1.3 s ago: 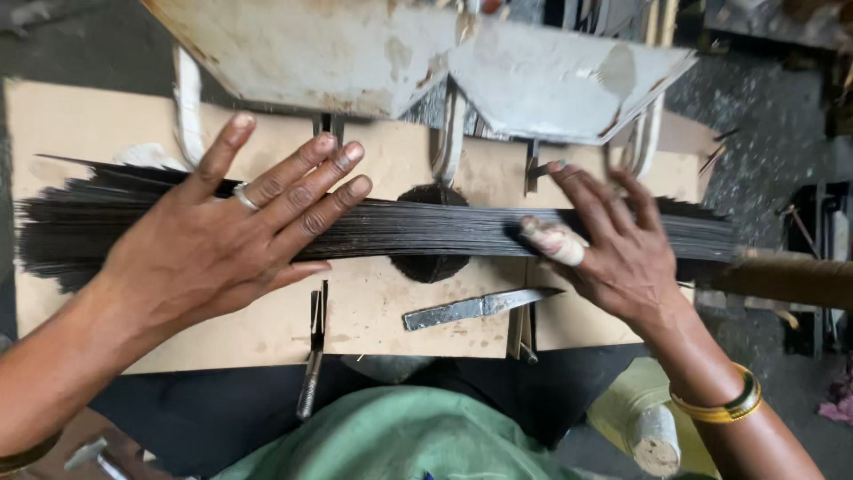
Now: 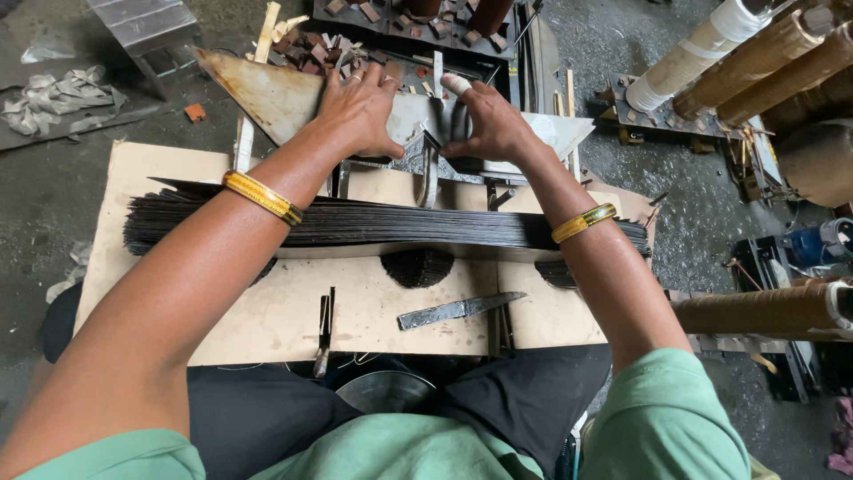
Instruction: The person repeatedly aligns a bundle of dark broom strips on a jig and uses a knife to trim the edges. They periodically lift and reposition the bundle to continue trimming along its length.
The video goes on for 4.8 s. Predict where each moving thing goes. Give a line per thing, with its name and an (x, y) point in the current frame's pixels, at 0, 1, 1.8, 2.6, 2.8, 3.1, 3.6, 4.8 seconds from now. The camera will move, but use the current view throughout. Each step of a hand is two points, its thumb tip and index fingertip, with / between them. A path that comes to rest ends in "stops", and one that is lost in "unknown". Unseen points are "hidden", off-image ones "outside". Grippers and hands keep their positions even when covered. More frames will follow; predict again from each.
thin notched metal sheet: (416, 112) (422, 111) (428, 105) (534, 278) (553, 242) (558, 230) (551, 222) (437, 249)
left hand: (399, 161)/(392, 76) (402, 167)/(402, 71) (417, 155)/(400, 67) (362, 328)/(358, 309) (407, 297)/(410, 275) (420, 274)/(421, 254) (457, 256)/(453, 236) (450, 230)/(441, 237)
right hand: (445, 159)/(450, 77) (455, 161)/(453, 61) (444, 142)/(459, 77) (643, 280)/(628, 249) (699, 231)/(685, 210) (691, 233)/(676, 211) (686, 221)/(668, 209) (699, 254)/(686, 240)

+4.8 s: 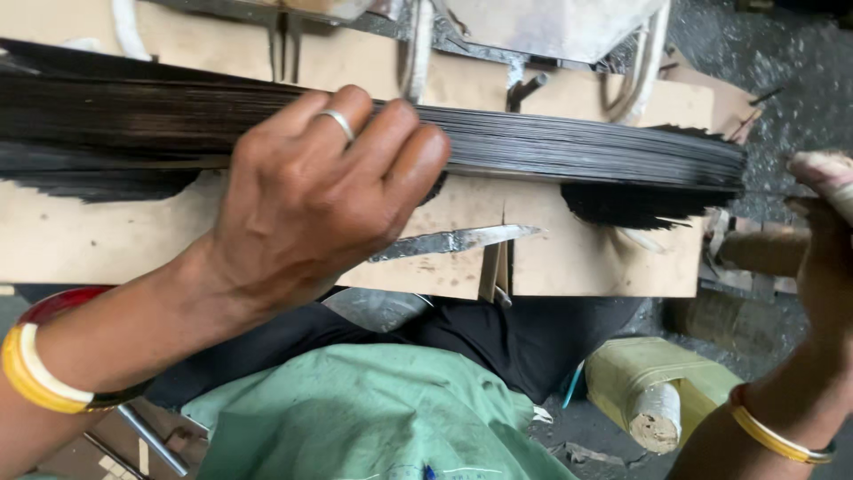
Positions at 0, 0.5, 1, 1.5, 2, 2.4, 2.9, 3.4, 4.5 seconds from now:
steel knife with dark handle: (450, 241) (450, 241) (450, 241) (450, 241) (450, 241) (450, 275) (572, 234) (559, 235) (706, 284)
thin notched metal sheet: (386, 165) (359, 170) (333, 181) (342, 150) (338, 173) (292, 167) (298, 165) (290, 170) (380, 189)
left hand: (407, 137)/(388, 150) (357, 156)/(352, 159) (361, 156)/(376, 143) (358, 161)/(394, 134) (349, 149)/(362, 129) (336, 136)/(324, 144) (330, 139)/(320, 151) (327, 146)/(319, 149) (334, 188)/(320, 183)
right hand: (787, 187)/(780, 166) (725, 190)/(717, 173) (715, 187)/(710, 164) (728, 182)/(711, 155) (575, 234)/(563, 207) (470, 290)/(420, 254) (561, 221)/(609, 225) (540, 229)/(586, 213) (684, 236)/(742, 212)

